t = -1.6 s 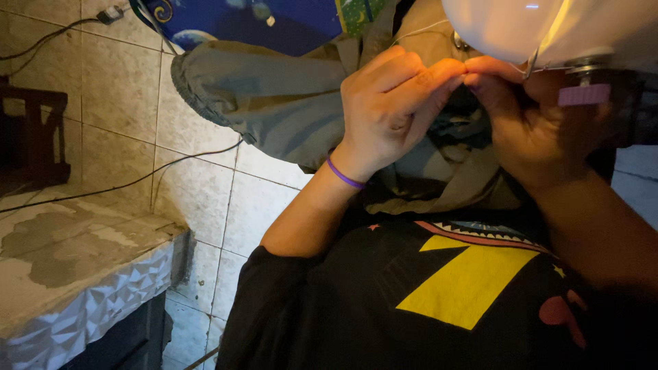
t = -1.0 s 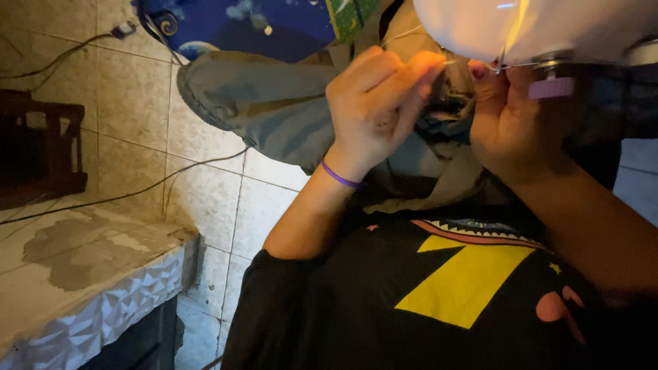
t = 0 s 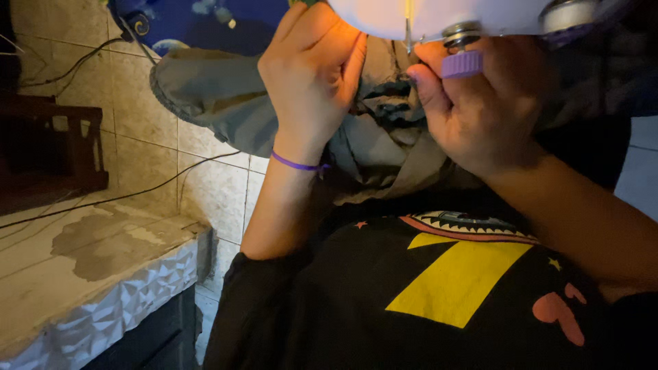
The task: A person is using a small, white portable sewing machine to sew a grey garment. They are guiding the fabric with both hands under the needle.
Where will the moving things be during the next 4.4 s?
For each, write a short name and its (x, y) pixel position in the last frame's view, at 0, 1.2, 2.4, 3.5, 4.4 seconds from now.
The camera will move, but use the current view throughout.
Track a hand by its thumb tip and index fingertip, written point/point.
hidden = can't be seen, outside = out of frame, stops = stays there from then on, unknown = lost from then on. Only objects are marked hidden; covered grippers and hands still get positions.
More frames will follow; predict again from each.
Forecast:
white sewing thread: (396, 49) (394, 58) (400, 56) (348, 49) (365, 77)
left hand: (359, 27)/(349, 52) (360, 33)/(338, 64) (364, 40)/(358, 52) (365, 150)/(378, 137) (352, 123)/(363, 108)
right hand: (415, 68)/(429, 53) (412, 75)/(443, 76) (413, 74)/(445, 76) (368, 174)/(370, 140) (394, 113)/(399, 102)

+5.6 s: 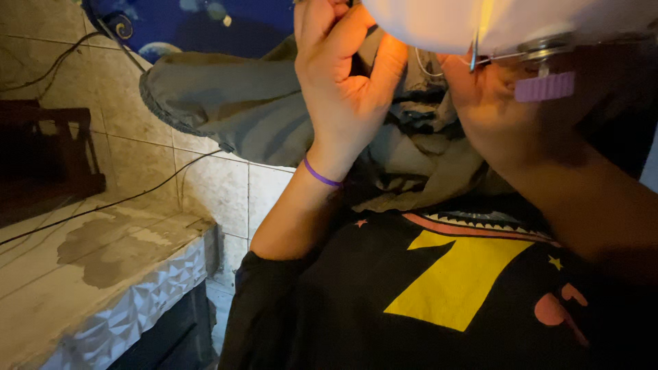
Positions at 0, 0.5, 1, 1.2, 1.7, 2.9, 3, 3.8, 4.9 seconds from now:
white sewing thread: (426, 68) (423, 70) (414, 73) (414, 75) (419, 73) (423, 70) (425, 70) (472, 52) (472, 52)
left hand: (397, 28)/(387, 22) (405, 27)/(372, 50) (402, 27)/(369, 50) (400, 26)/(369, 49) (403, 27)/(376, 38) (409, 27)/(378, 39) (407, 25)/(380, 37) (401, 30)/outside (329, 34)/(341, 53)
right hand: (443, 55)/(496, 37) (449, 68)/(483, 86) (457, 90)/(481, 103) (459, 100)/(482, 112) (463, 105)/(485, 117) (448, 61)/(474, 75) (446, 54)/(474, 69) (513, 84)/(558, 72) outside

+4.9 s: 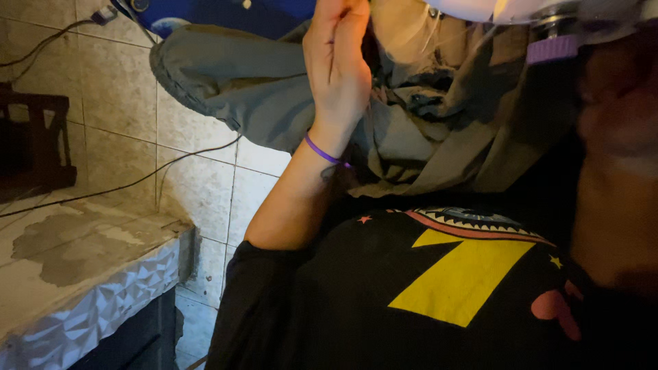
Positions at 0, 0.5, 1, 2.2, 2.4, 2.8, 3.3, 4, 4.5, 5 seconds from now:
white sewing thread: (430, 36) hidden hidden (551, 158) (456, 115) (461, 88) (488, 96) (454, 87) (456, 93) (457, 93)
left hand: (353, 14)/(361, 34) (362, 17)/outside (378, 11)/outside (365, 25)/outside (385, 94)/(391, 54) (424, 136)/(436, 118) (422, 159)/(431, 145) (402, 109)/(412, 106) (406, 105)/(412, 101) (408, 104)/(412, 100)
right hand: outside/(625, 69) (562, 57)/outside outside (534, 262)/(512, 241) (416, 253)/(401, 242) (429, 176)/(437, 166) (458, 152)/(438, 131) (600, 93)/outside (616, 9)/outside (614, 10)/outside

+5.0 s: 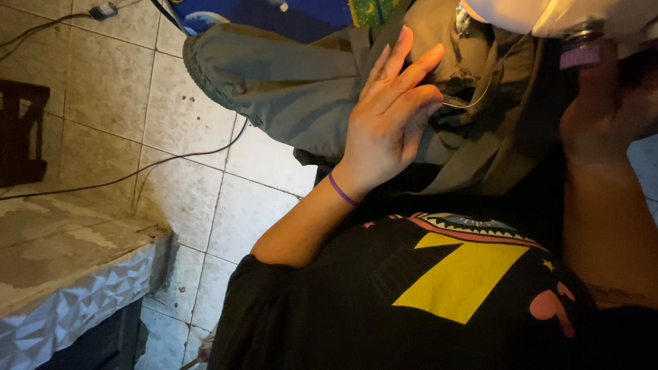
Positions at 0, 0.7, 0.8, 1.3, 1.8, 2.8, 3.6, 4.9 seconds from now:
white sewing thread: (481, 96) (503, 86) (516, 90) (471, 97) (473, 85) (495, 30) (491, 18) (499, 22)
left hand: (436, 103)/(439, 100) (464, 142)/(477, 134) (460, 136)/(474, 121) (454, 101)/(458, 90) (464, 92)/(465, 75) (453, 38)/(454, 8) stops
right hand: (602, 45)/(637, 20) (466, 152)/(477, 111) (473, 139)/(475, 108) (479, 95)/(484, 85) (479, 83)/(483, 74) (497, 47)/(483, 49) (499, 29)/(499, 23) (510, 34)/(512, 26)

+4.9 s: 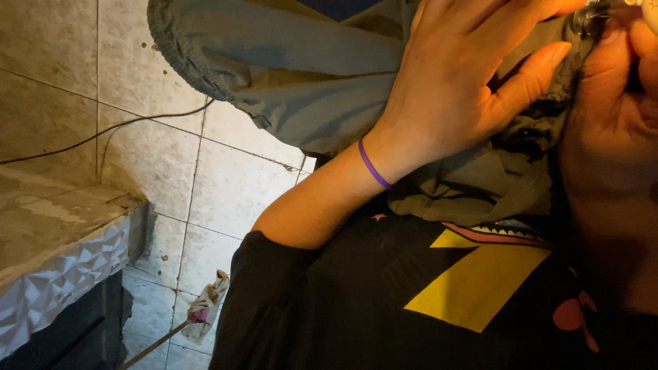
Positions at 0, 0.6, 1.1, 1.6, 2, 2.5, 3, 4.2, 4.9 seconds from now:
white sewing thread: (607, 16) (605, 16) (608, 15) (606, 13) (606, 13) (601, 14) (589, 12) (606, 34) (567, 26)
left hand: (556, 49)/(574, 3) (555, 50)/(572, 7) (555, 51)/(571, 2) (556, 50)/(572, 0) (559, 47)/(575, 1) (556, 49)/(573, 1) (567, 29)/outside (531, 38)/(552, 30) (534, 38)/(548, 30)
right hand: (618, 37)/(623, 26) (618, 34)/(612, 29) (622, 28)/(595, 31) (624, 30)/(616, 16) (628, 37)/(630, 23) (613, 33)/(603, 22) (597, 34)/(604, 12) (560, 141)/(554, 123) (583, 156)/(644, 79)

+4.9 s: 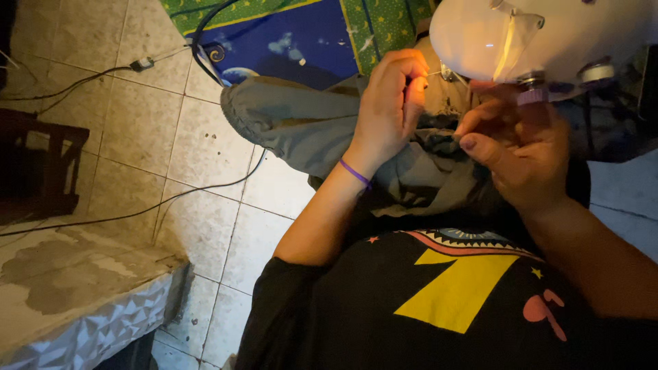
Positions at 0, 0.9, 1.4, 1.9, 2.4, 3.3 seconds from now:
grey garment: (406, 142) (406, 142) (406, 142) (399, 152) stops
left hand: (415, 80)/(422, 75) (404, 84)/(410, 82) (405, 78)/(412, 79) (443, 110)/(441, 103) (431, 107)/(430, 106) (429, 111)/(431, 108)
right hand: (463, 139)/(478, 92) (624, 150)/(580, 130) (462, 137)/(452, 111) (461, 128)/(447, 110) (462, 129)/(454, 110) (479, 113)/(456, 109)

